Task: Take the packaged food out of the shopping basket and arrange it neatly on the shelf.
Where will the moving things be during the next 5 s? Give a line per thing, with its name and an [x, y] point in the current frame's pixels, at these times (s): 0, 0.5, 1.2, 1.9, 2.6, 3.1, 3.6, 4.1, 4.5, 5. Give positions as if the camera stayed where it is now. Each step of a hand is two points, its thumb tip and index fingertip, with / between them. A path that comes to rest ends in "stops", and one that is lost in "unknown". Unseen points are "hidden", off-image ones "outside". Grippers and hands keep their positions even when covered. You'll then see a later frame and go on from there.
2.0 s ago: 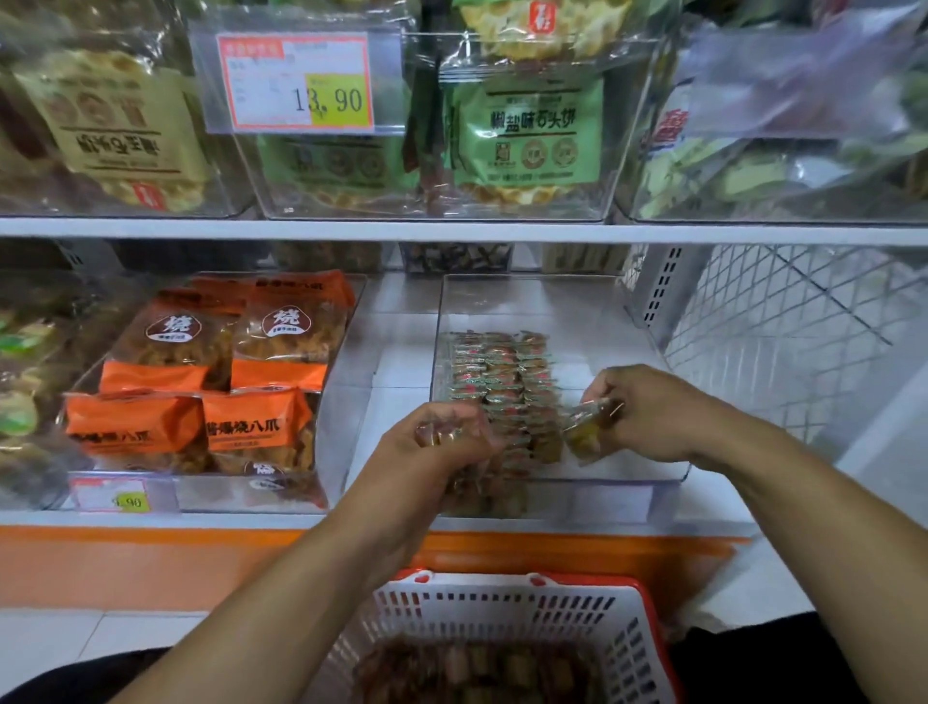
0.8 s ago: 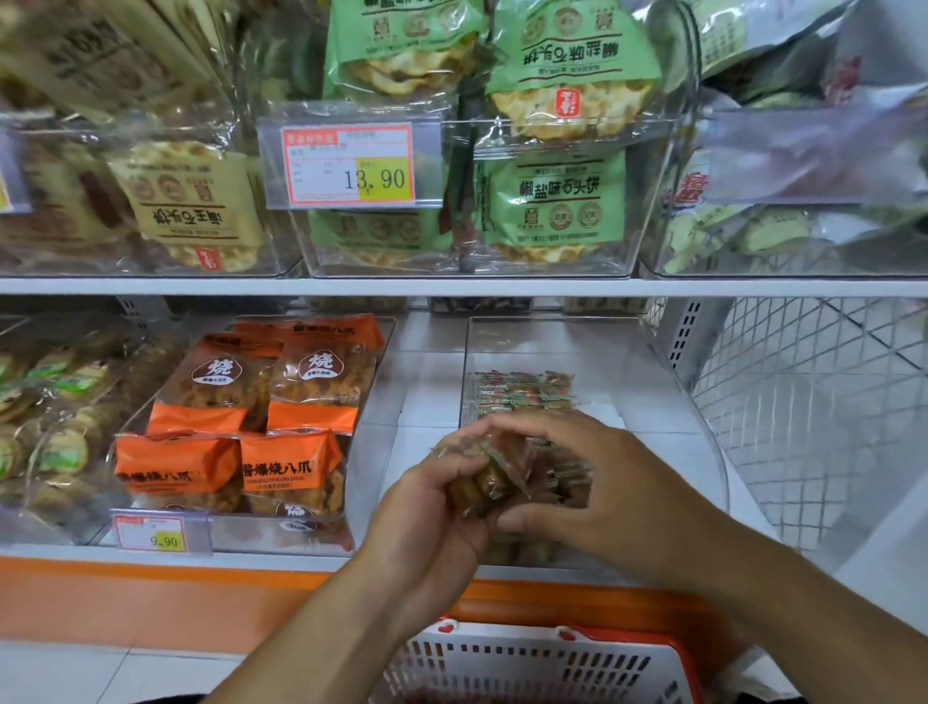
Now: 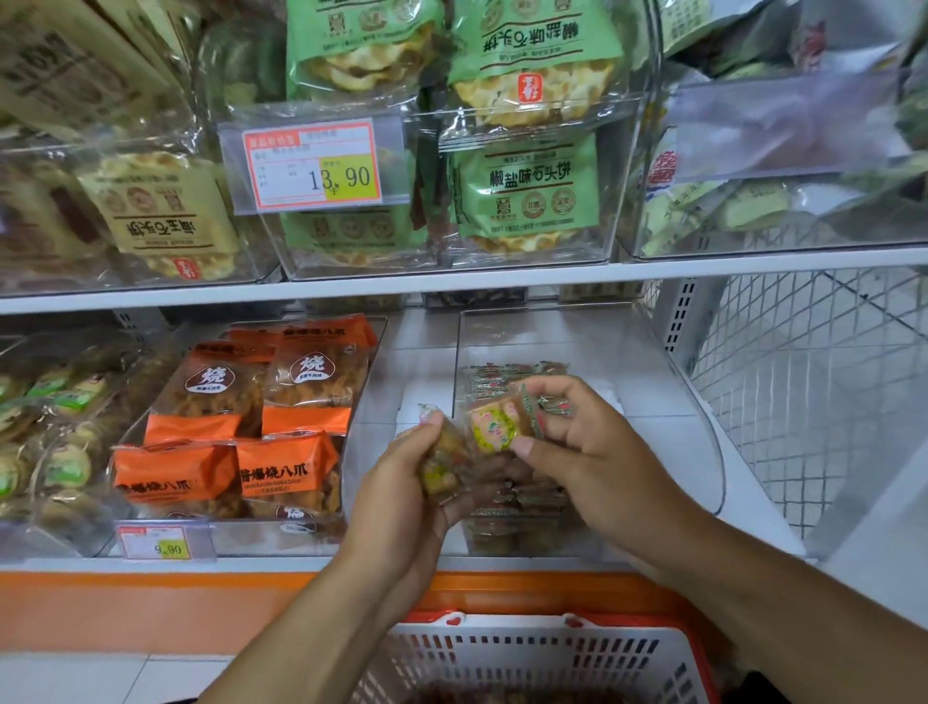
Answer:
bunch of small wrapped snacks: [478, 438] [485, 448] [476, 431] [474, 456] [593, 486] [581, 483] stops
left hand: [443, 413]/[487, 425] [459, 426]/[490, 418] [478, 437]/[479, 400] [423, 412]/[447, 366] [557, 572]/[548, 476] [561, 581]/[552, 481] [567, 581]/[555, 480] [577, 585]/[553, 478] [588, 589]/[553, 476] [588, 601]/[553, 482]
right hand: [513, 441]/[510, 389] [514, 447]/[501, 387] [507, 425]/[467, 440] [481, 459]/[438, 456] [615, 498]/[577, 464] [597, 502]/[589, 482] [593, 512]/[594, 506] [603, 474]/[590, 480] [602, 484]/[591, 490] [610, 500]/[583, 486]

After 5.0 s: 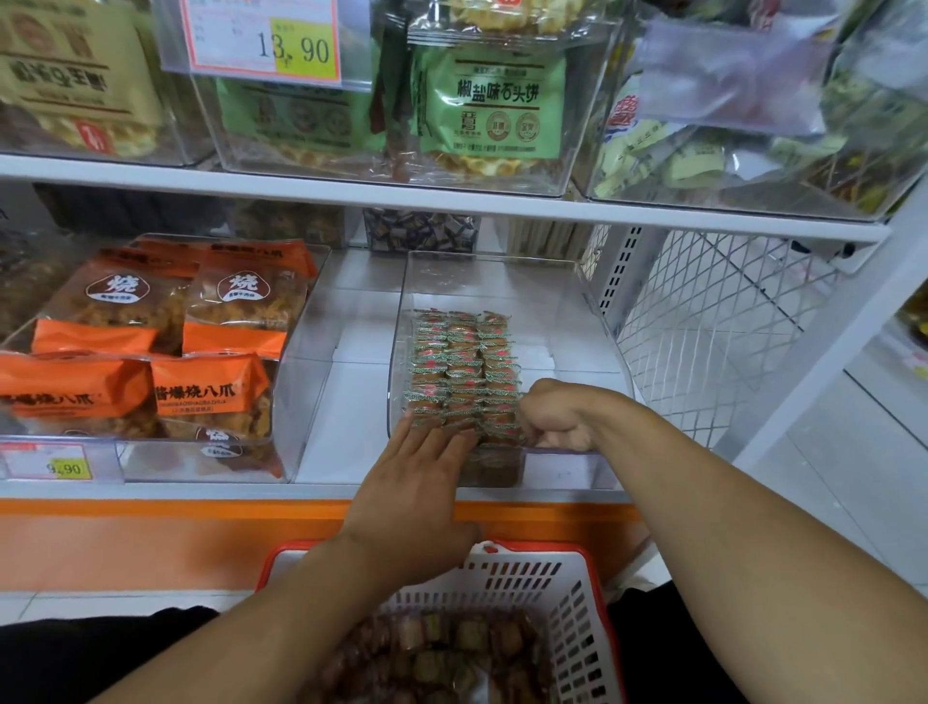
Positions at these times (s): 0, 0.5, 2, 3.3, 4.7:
bunch of small wrapped snacks: hidden hidden hidden [428, 523] [462, 352]
small wrapped snack packet: hidden hidden hidden [341, 601] [390, 448]
left hand: [507, 518]/[486, 416] [480, 522]/[475, 421] [356, 674]/[384, 613] [401, 482]/[450, 542] [433, 389]/[457, 367]
right hand: [535, 438]/[512, 425] [529, 401]/[519, 389] outside/[402, 623] [394, 552]/[397, 491] [474, 355]/[470, 326]

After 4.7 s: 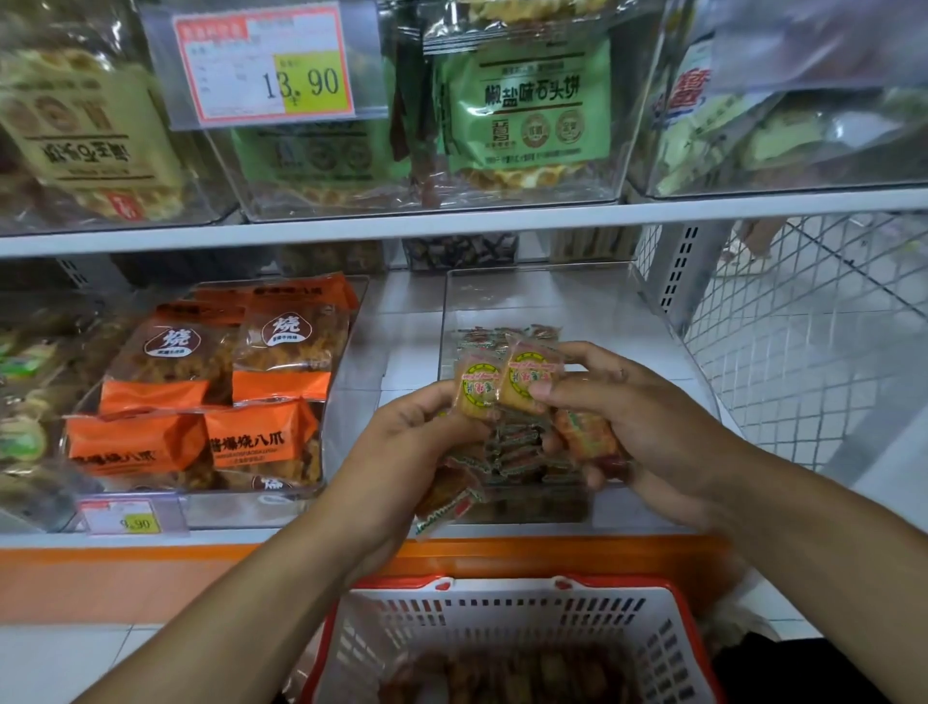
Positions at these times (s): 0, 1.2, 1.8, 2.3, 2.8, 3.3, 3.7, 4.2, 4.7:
small wrapped snack packet: [444, 499] [457, 504] [454, 497] [460, 500] [465, 506] [470, 501] [479, 515] [491, 492] [493, 487]
left hand: [486, 430]/[510, 403] [501, 406]/[511, 422] [496, 394]/[513, 409] [494, 400]/[520, 415] [507, 407]/[520, 413] [479, 370]/[526, 379] [492, 411]/[534, 395] [470, 349]/[538, 388] [504, 357]/[552, 370]
right hand: [528, 390]/[521, 355] [554, 389]/[547, 358] [532, 402]/[520, 397] [553, 417]/[507, 379] [541, 402]/[550, 368] [544, 387]/[520, 374] [529, 401]/[494, 381] [502, 428]/[517, 336] [498, 444]/[504, 311]

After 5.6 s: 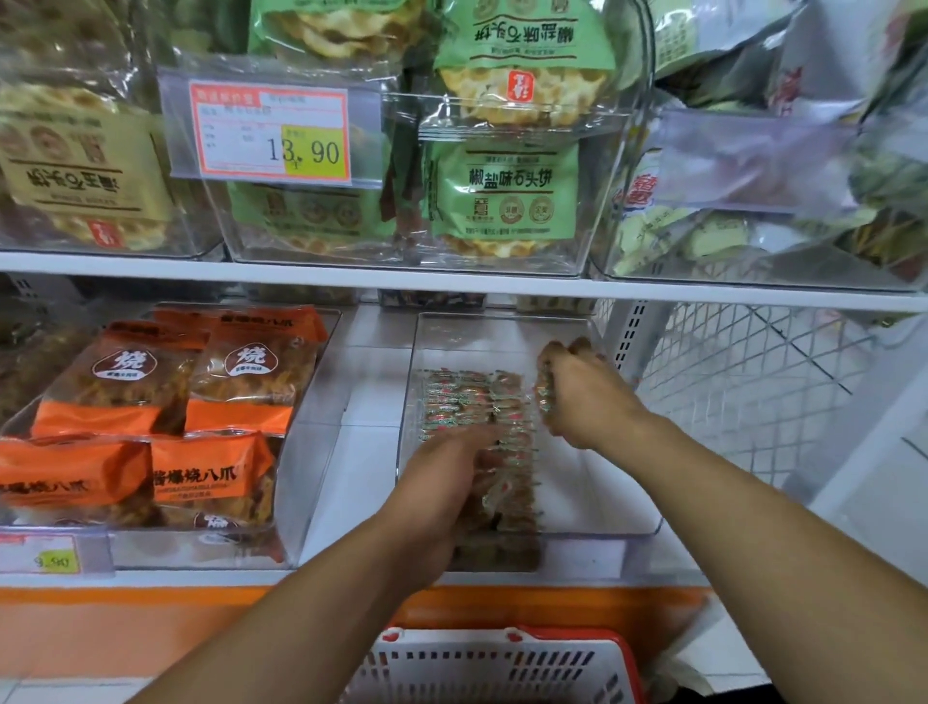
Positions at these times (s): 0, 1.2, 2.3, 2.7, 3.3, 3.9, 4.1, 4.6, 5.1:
bunch of small wrapped snacks: [548, 389] [529, 396] stops
small wrapped snack packet: [490, 491] [485, 482] [503, 417] [547, 417] [544, 423] stops
left hand: [506, 428]/[516, 447] [477, 465]/[500, 439] [483, 415]/[483, 407] [543, 570]/[539, 494] [531, 577]/[537, 497] outside outside outside outside
right hand: [563, 413]/[549, 370] [542, 392]/[546, 380] [506, 436]/[497, 398] [572, 428]/[560, 416] [554, 425]/[559, 399] [478, 569]/[465, 591] outside outside outside

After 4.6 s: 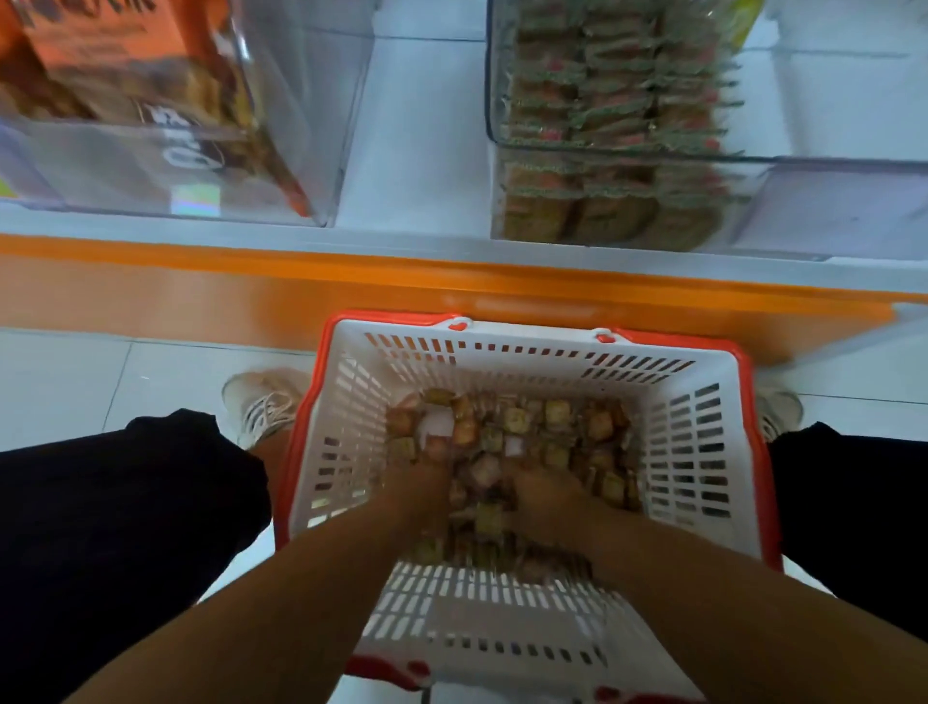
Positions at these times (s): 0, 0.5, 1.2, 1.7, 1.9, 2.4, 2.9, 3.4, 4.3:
bunch of small wrapped snacks: hidden hidden [485, 487] [485, 438] [527, 425] outside outside outside outside
left hand: [443, 498]/[445, 476] [470, 528]/[477, 474] [488, 473]/[500, 468] [507, 376]/[527, 405] [566, 342]/[577, 367] outside outside outside outside
right hand: [485, 518]/[492, 453] [473, 517]/[478, 490] [487, 501]/[473, 497] [481, 461]/[476, 434] [532, 479]/[501, 420] outside outside unknown

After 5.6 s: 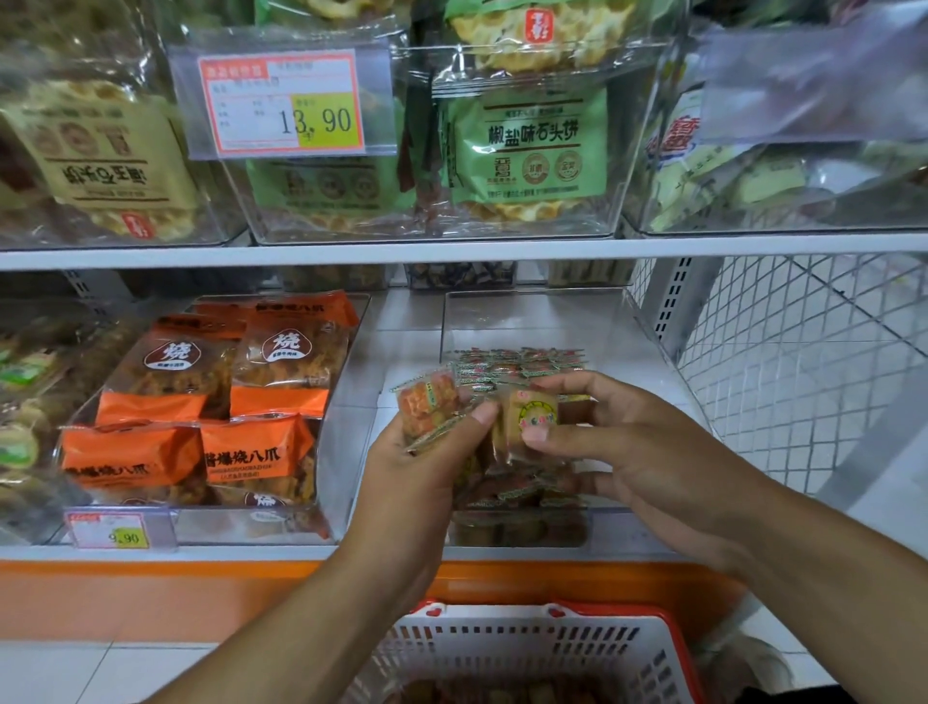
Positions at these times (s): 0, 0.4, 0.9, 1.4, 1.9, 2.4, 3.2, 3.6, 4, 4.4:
bunch of small wrapped snacks: [525, 424] [536, 421] [536, 415] [516, 417] [596, 397] [583, 407] [573, 401] hidden hidden hidden
bunch of small wrapped snacks: [435, 414] [433, 405] [418, 401] [419, 411] [481, 436] [486, 441] [478, 434] [437, 402] [450, 400] [473, 382]
left hand: [493, 410]/[494, 391] [489, 417]/[486, 388] [476, 407]/[464, 384] [475, 409]/[471, 397] [523, 440]/[520, 421] [527, 449]/[522, 430] [521, 433]/[517, 420] [460, 376]/[485, 386] [446, 366]/[481, 375] [452, 394]/[426, 367]
right hand: [529, 442]/[523, 391] [554, 456]/[528, 402] [551, 427]/[509, 410] [518, 416]/[475, 403] [598, 421]/[599, 385] [583, 420]/[601, 357] [584, 426]/[602, 356] [465, 443]/[461, 399] [451, 438]/[465, 397] [519, 422]/[490, 379]

